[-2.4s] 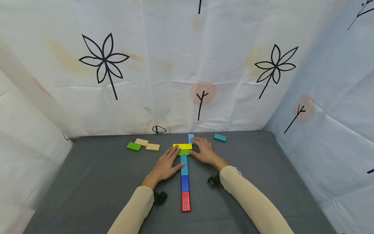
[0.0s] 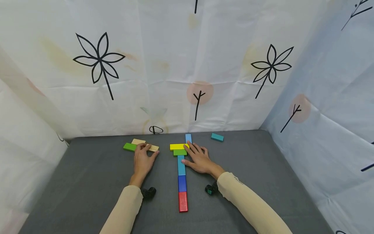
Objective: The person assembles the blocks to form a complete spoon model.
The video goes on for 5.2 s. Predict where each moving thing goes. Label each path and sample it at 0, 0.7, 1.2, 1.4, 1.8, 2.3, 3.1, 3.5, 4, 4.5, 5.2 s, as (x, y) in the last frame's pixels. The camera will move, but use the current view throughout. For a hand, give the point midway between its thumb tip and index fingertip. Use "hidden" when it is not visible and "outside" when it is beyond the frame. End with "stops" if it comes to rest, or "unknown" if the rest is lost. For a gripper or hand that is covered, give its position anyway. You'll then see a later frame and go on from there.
plain wooden block: (153, 148) (159, 142) (169, 138) stops
green block: (130, 148) (130, 148) (130, 148) (130, 148) (130, 148) (130, 148) (130, 148) (130, 148) (131, 147) (134, 149) (139, 149)
left hand: (153, 149) (157, 142) (166, 138) (168, 139) (168, 138) (168, 138) (161, 139) (140, 139) (128, 146) (130, 149) (132, 152)

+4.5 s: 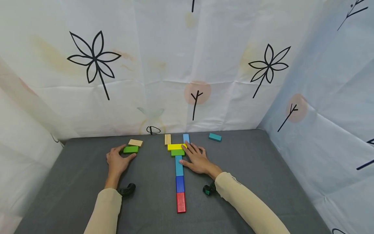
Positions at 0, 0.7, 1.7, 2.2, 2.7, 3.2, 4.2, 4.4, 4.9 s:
green block: (131, 150) (136, 150) (176, 139) stops
plain wooden block: (136, 142) (136, 142) (136, 142) (136, 142) (136, 142) (136, 142) (136, 143) (137, 144) (145, 144)
left hand: (127, 150) (129, 152) (171, 139) (173, 141) (169, 139) (152, 139) (132, 144) (133, 145) (141, 145)

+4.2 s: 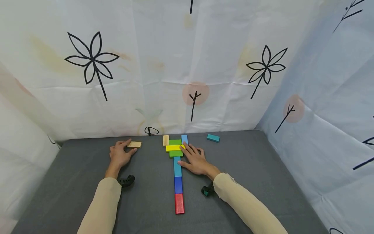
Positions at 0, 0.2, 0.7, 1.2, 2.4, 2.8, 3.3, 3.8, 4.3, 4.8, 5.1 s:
plain wooden block: (134, 144) (135, 145) (143, 145) (158, 140) (175, 136) stops
left hand: (131, 145) (131, 146) (139, 146) (154, 141) (172, 136) (173, 136) (172, 136) (168, 141) (170, 144) stops

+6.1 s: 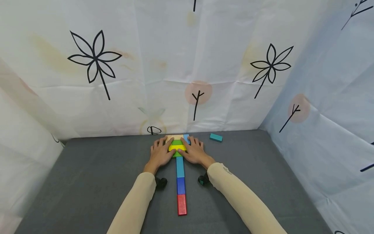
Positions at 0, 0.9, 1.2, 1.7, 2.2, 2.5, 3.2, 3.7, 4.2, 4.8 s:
short teal block: (216, 137) (216, 137) (216, 137) (216, 137) (216, 137) (215, 138) (196, 134) (180, 135) stops
right hand: (179, 144) (179, 147) (179, 147) (188, 143) (217, 137) (217, 139) (198, 135) (182, 134) stops

